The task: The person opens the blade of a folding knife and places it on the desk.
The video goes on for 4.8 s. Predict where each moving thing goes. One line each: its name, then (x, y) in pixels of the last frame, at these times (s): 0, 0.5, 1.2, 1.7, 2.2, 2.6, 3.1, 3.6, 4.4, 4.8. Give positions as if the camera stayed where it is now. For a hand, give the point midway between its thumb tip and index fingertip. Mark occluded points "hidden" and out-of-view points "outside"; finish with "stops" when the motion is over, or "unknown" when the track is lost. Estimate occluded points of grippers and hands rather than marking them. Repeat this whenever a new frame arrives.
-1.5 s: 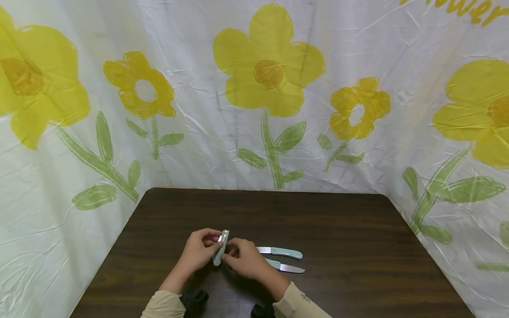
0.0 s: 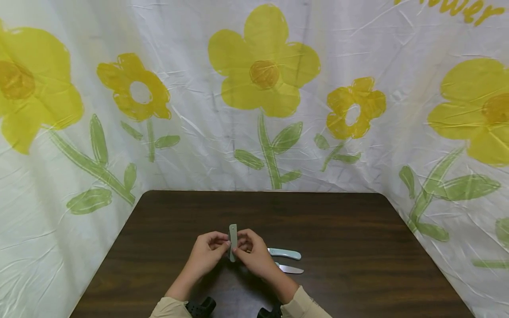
gray-green folding knife: (233, 242) (233, 242) (239, 242) (244, 242) (249, 241) (250, 240) (252, 242) (255, 245) (260, 256) (261, 263)
left hand: (227, 241) (227, 242) (230, 244) (232, 244) (239, 243) (239, 244) (238, 245) (240, 249) (243, 260) (243, 265)
right hand: (230, 243) (232, 240) (238, 242) (243, 244) (248, 243) (249, 243) (250, 245) (257, 249) (266, 259) (267, 265)

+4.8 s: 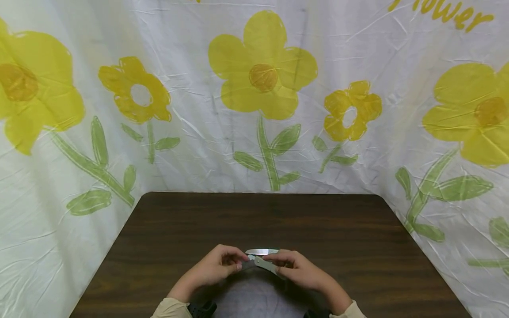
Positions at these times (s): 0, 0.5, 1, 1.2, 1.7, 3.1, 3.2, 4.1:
gray-green folding knife: (260, 263) (259, 269) (260, 273) (260, 274) (260, 280) stops
left hand: (242, 265) (242, 270) (244, 272) (244, 273) (244, 277) (242, 277) stops
right hand: (266, 265) (265, 270) (266, 273) (266, 274) (267, 280) stops

